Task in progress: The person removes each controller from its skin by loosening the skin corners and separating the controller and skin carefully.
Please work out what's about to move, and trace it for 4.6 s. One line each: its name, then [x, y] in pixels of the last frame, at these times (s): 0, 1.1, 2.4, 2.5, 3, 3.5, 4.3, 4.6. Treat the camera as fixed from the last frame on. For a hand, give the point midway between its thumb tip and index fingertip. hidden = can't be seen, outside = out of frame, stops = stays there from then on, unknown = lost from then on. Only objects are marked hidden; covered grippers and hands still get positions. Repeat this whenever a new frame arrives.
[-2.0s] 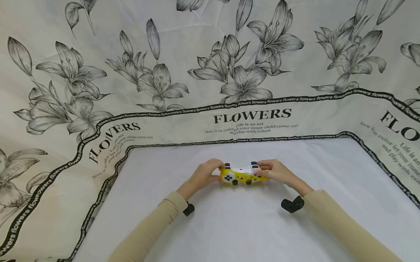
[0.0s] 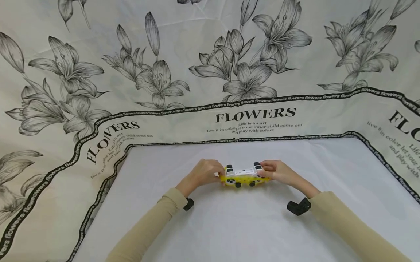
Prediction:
left hand: [231, 180] [233, 183] [226, 184] [226, 184] [226, 182] [227, 180] [232, 171] [236, 168]

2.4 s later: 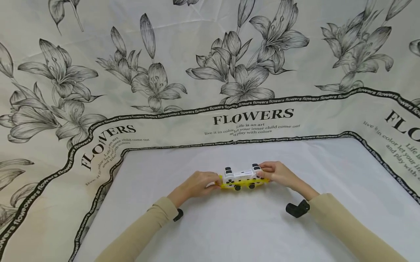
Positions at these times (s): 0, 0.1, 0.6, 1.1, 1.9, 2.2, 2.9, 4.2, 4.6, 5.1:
left hand: [225, 187] [225, 187] [225, 185] [226, 183] [231, 174] [235, 171] [234, 169] stops

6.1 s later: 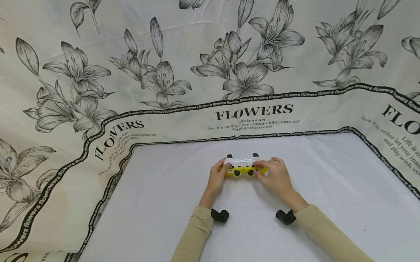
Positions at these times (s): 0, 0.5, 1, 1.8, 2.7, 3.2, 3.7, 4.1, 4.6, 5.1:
right hand: [260, 167] [260, 168] [259, 168] [257, 170] [258, 175] [258, 176] [262, 176] [260, 178] [259, 176] [258, 174]

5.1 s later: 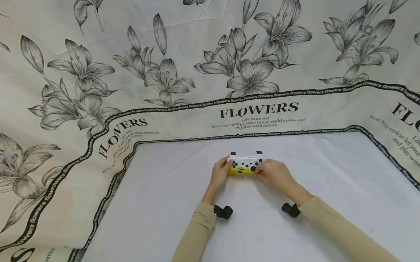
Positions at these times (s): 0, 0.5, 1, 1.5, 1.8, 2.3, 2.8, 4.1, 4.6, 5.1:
right hand: [262, 173] [250, 170] [247, 169] [248, 169] [249, 170] [248, 171] [249, 171] [250, 177] [247, 176] [248, 170]

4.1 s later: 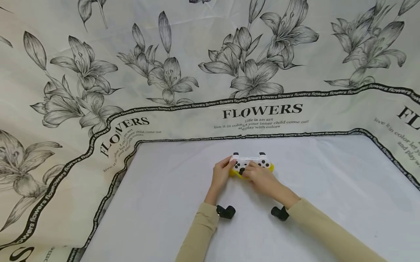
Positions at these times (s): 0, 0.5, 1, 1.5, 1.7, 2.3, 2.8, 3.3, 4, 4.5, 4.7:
right hand: [253, 179] [250, 177] [250, 172] [250, 169] [249, 169] [246, 170] [248, 175] [249, 180] [252, 178] [252, 175] [253, 173]

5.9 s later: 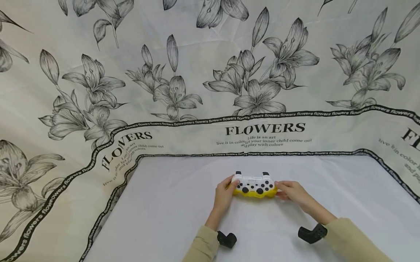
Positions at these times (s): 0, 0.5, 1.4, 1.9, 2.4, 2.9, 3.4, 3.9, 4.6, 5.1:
left hand: [243, 175] [240, 182] [237, 184] [237, 186] [237, 186] [237, 183] [236, 182] [236, 183] [233, 183] [232, 183]

